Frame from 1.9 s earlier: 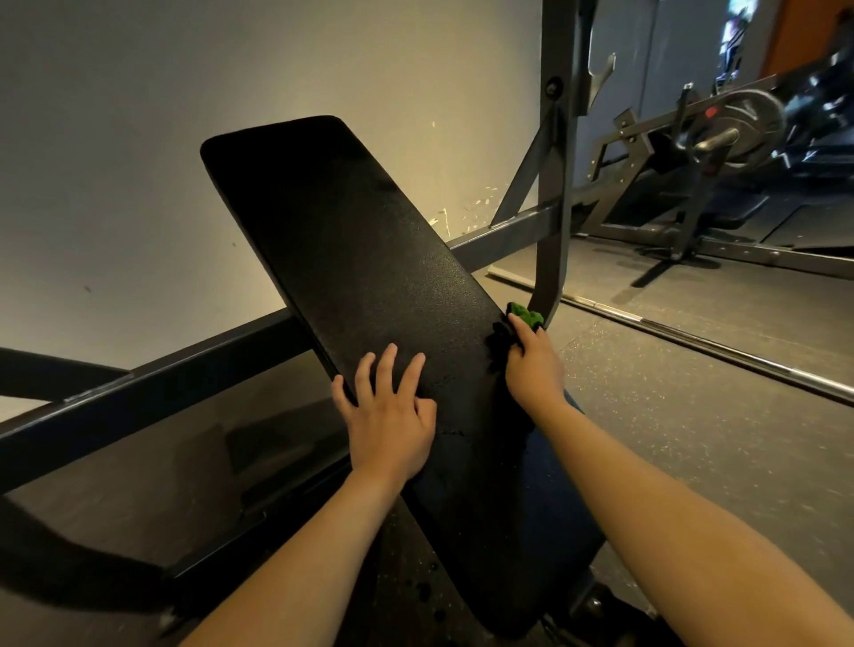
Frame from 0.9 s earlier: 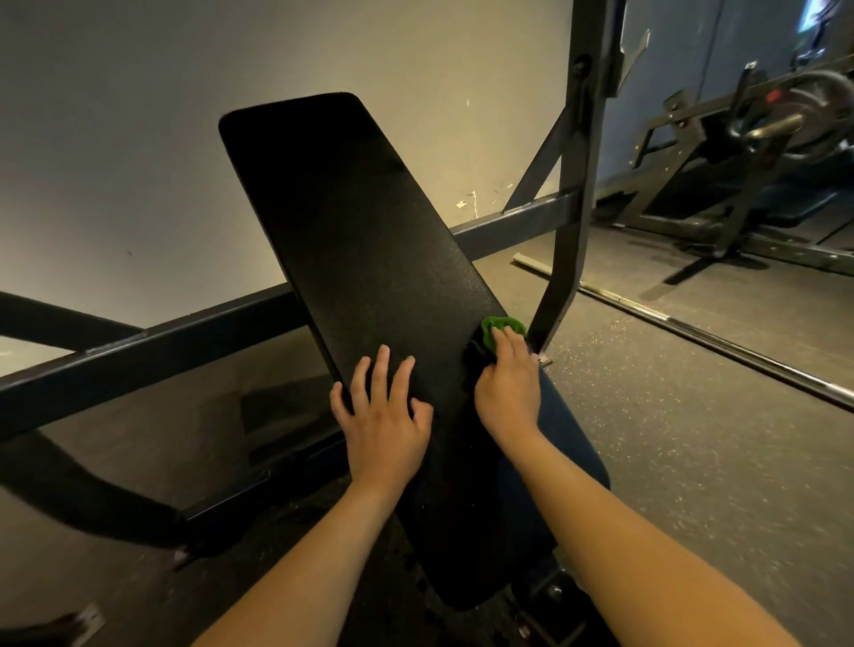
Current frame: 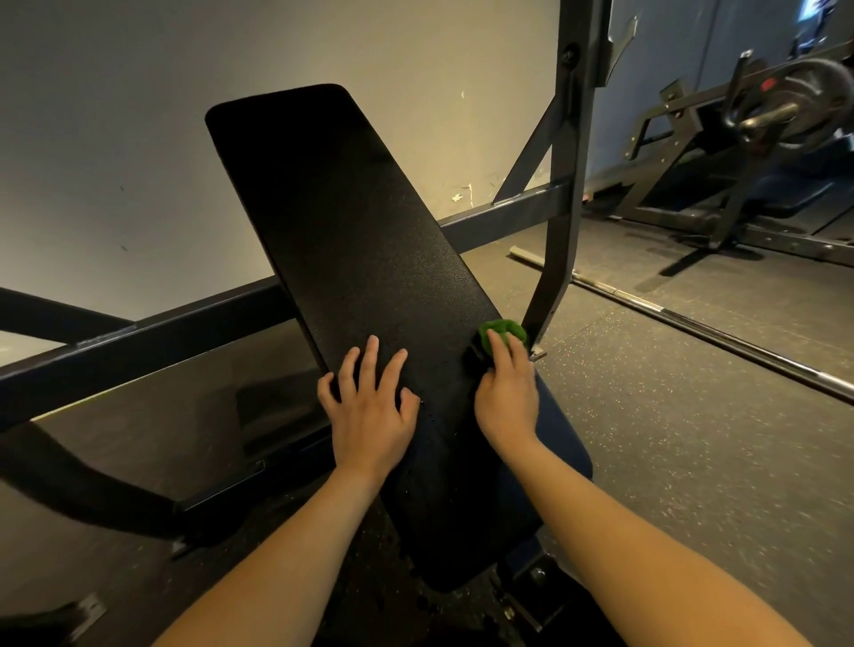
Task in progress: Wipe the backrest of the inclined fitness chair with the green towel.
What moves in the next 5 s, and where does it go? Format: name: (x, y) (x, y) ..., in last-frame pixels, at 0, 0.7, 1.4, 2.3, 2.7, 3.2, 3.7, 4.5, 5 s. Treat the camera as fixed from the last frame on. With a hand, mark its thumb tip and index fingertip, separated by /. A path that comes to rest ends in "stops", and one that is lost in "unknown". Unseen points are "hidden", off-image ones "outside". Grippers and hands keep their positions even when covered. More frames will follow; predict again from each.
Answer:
green towel: (500, 335) (521, 350) (404, 355) (330, 359) (334, 382) (321, 403) (354, 419) (354, 428) (345, 446)
left hand: (403, 390)/(395, 354) (415, 412)/(407, 373) (392, 419)/(370, 364) (325, 426)/(317, 374) (308, 405)/(310, 368) (310, 407)/(313, 386) (358, 443)/(358, 415) (351, 454)/(357, 429) (344, 461)/(344, 445)
right hand: (492, 373)/(496, 331) (528, 388)/(536, 340) (420, 396)/(403, 351) (350, 395)/(331, 355) (341, 427)/(327, 382) (358, 472)/(370, 411) (370, 478)/(387, 417) (389, 484)/(389, 424) (413, 482)/(395, 436)

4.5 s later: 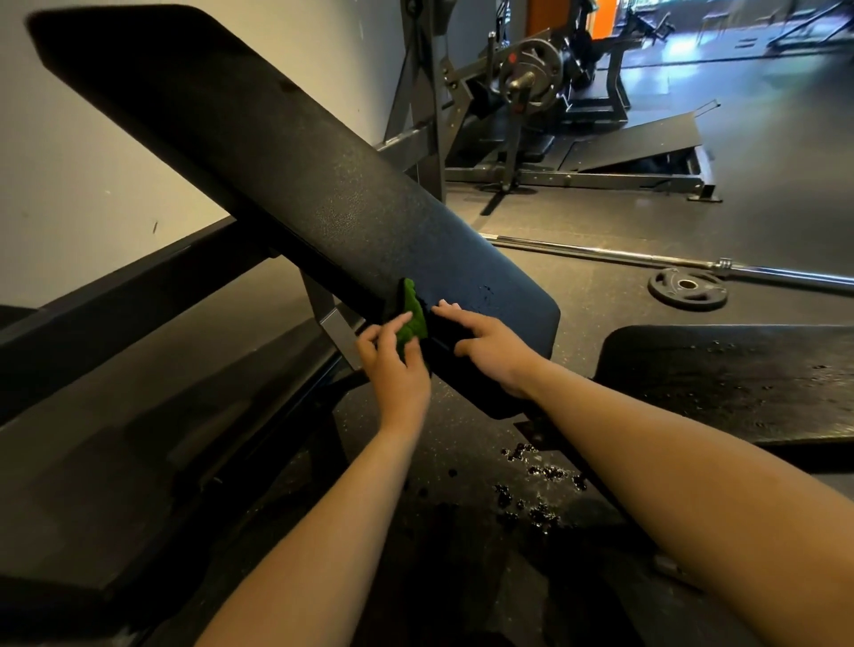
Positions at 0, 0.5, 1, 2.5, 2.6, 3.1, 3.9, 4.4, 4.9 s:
green towel: (410, 316) (419, 324) (465, 348) (405, 287) (420, 272) (437, 294) (465, 283) (516, 259) (485, 255)
left hand: (414, 339)/(412, 316) (420, 340)/(420, 322) (471, 366)/(473, 352) (424, 324)/(385, 306) (428, 325)/(386, 304) (430, 329)/(387, 306) (461, 328)/(419, 295) (481, 329)/(445, 296) (481, 329)/(448, 295)
right hand: (456, 351)/(433, 305) (476, 338)/(445, 312) (478, 325)/(455, 311) (413, 296)/(395, 284) (435, 281)/(413, 264) (441, 322)/(420, 297) (476, 309)/(449, 285) (523, 280)/(505, 256) (502, 272)/(480, 246)

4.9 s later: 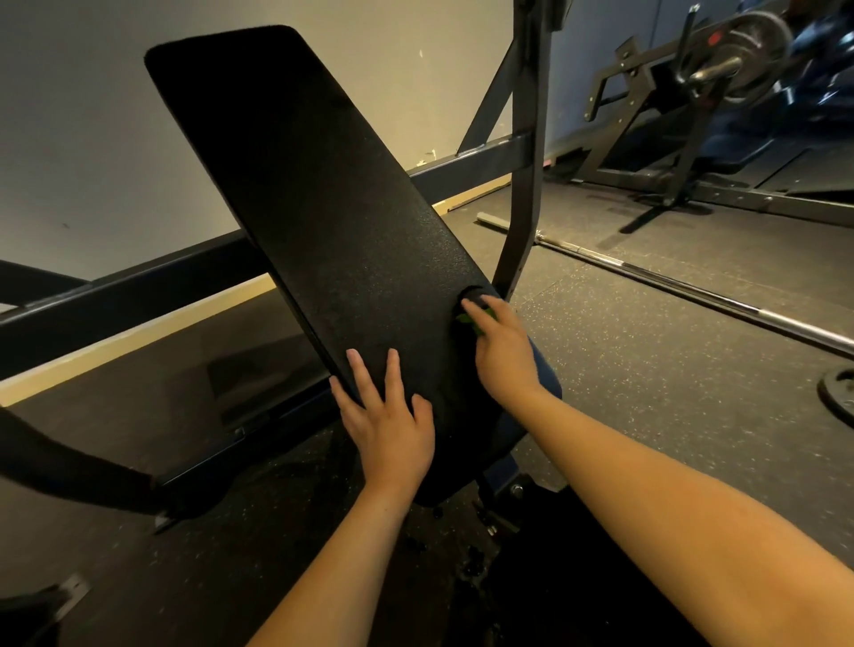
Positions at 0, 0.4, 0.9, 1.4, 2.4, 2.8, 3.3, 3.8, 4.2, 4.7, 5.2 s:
green towel: (471, 311) (414, 332) (511, 351) (539, 363) (517, 372) (457, 382) (436, 384) (377, 354) (378, 470) (386, 450) (342, 443)
left hand: (418, 398)/(390, 351) (425, 401)/(400, 351) (429, 403)/(405, 354) (440, 418)/(418, 367) (444, 431)/(422, 379) (425, 428)/(395, 376) (408, 439)/(352, 394) (383, 444)/(340, 397) (338, 429)/(344, 397) (348, 446)/(354, 407) (355, 445)/(338, 406)
right hand: (486, 335)/(469, 299) (436, 359)/(408, 326) (514, 379)/(505, 339) (544, 391)/(541, 351) (524, 404)/(512, 359) (486, 413)/(455, 372) (451, 408)/(429, 368) (402, 372)/(371, 337) (399, 482)/(370, 484) (407, 469)/(380, 450) (356, 462)/(338, 396)

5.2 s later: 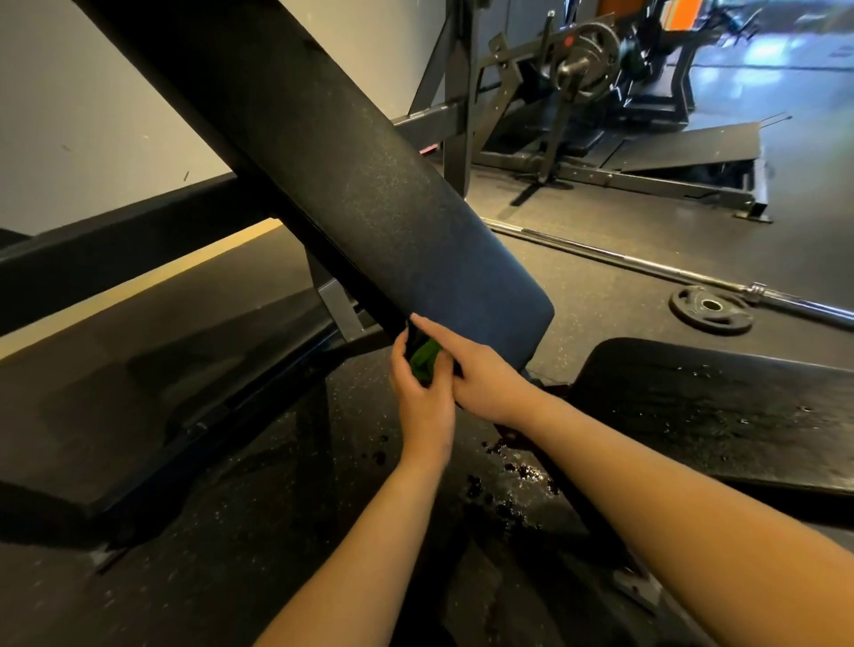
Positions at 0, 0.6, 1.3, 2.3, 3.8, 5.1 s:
green towel: (424, 356) (424, 340) (419, 337) (480, 390) (512, 381) (542, 324)
left hand: (443, 352)/(409, 327) (430, 353)/(412, 341) (428, 357)/(413, 331) (479, 399)/(475, 370) (472, 368)/(474, 328) (493, 348)/(490, 316)
right hand: (439, 371)/(416, 313) (452, 345)/(450, 309) (471, 354)/(461, 320) (493, 359)/(481, 344) (502, 395)/(517, 382) (531, 334)/(550, 315)

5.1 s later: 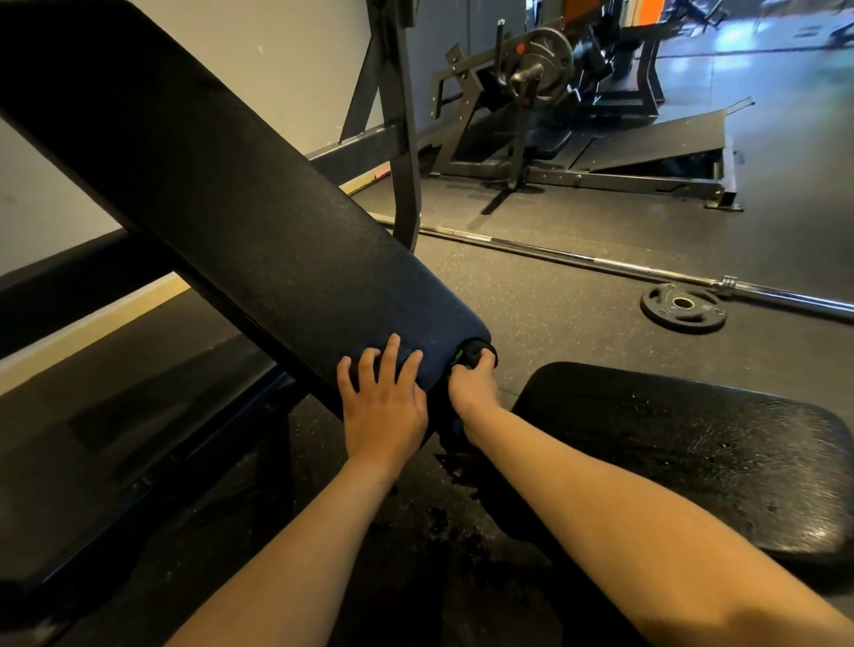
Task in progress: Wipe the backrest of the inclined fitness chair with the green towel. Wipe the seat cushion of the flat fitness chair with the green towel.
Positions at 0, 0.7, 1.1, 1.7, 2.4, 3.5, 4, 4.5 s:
green towel: (472, 355) (444, 338) (436, 332) (448, 35) outside outside outside outside
left hand: (412, 390)/(410, 355) (413, 388)/(410, 355) (411, 389)/(407, 353) outside/(408, 12) outside outside outside outside
right hand: (459, 368)/(482, 344) (440, 365)/(441, 335) (438, 361)/(434, 337) outside/(412, 26) outside outside outside outside

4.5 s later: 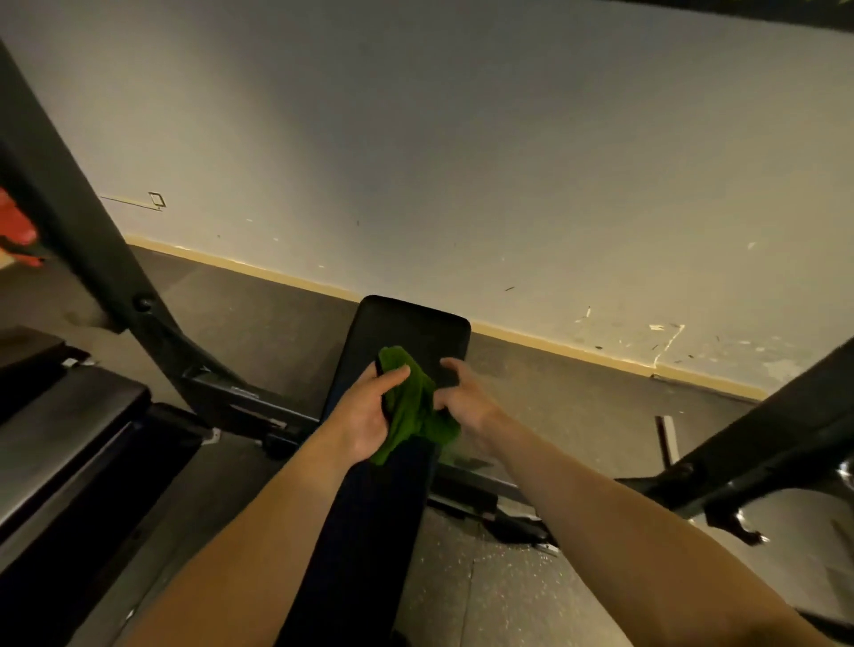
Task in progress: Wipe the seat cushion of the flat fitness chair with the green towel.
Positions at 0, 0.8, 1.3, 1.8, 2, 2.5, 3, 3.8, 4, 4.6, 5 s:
green towel: (410, 403) (404, 298) (412, 258) (382, 296) (361, 292) (392, 296) (389, 288) (414, 294) (415, 296) (426, 299) (379, 287)
left hand: (410, 373)/(409, 359) (404, 310)/(397, 302) (403, 251)/(411, 262) (378, 303)/(360, 301) (376, 305)/(368, 298) (375, 308)/(366, 289) (377, 309)/(372, 292) (396, 319)/(382, 294) (401, 319)/(384, 293) (402, 316)/(386, 293) (402, 315)/(376, 294)
right hand: (433, 405)/(439, 363) (426, 285)/(421, 291) (407, 262)/(405, 254) (388, 292)/(377, 290) (366, 289)/(355, 287) (398, 292)/(390, 295) (388, 290)/(389, 289) (412, 294)/(412, 297) (415, 296)/(413, 298) (427, 298)/(425, 301) (380, 288)/(375, 287)

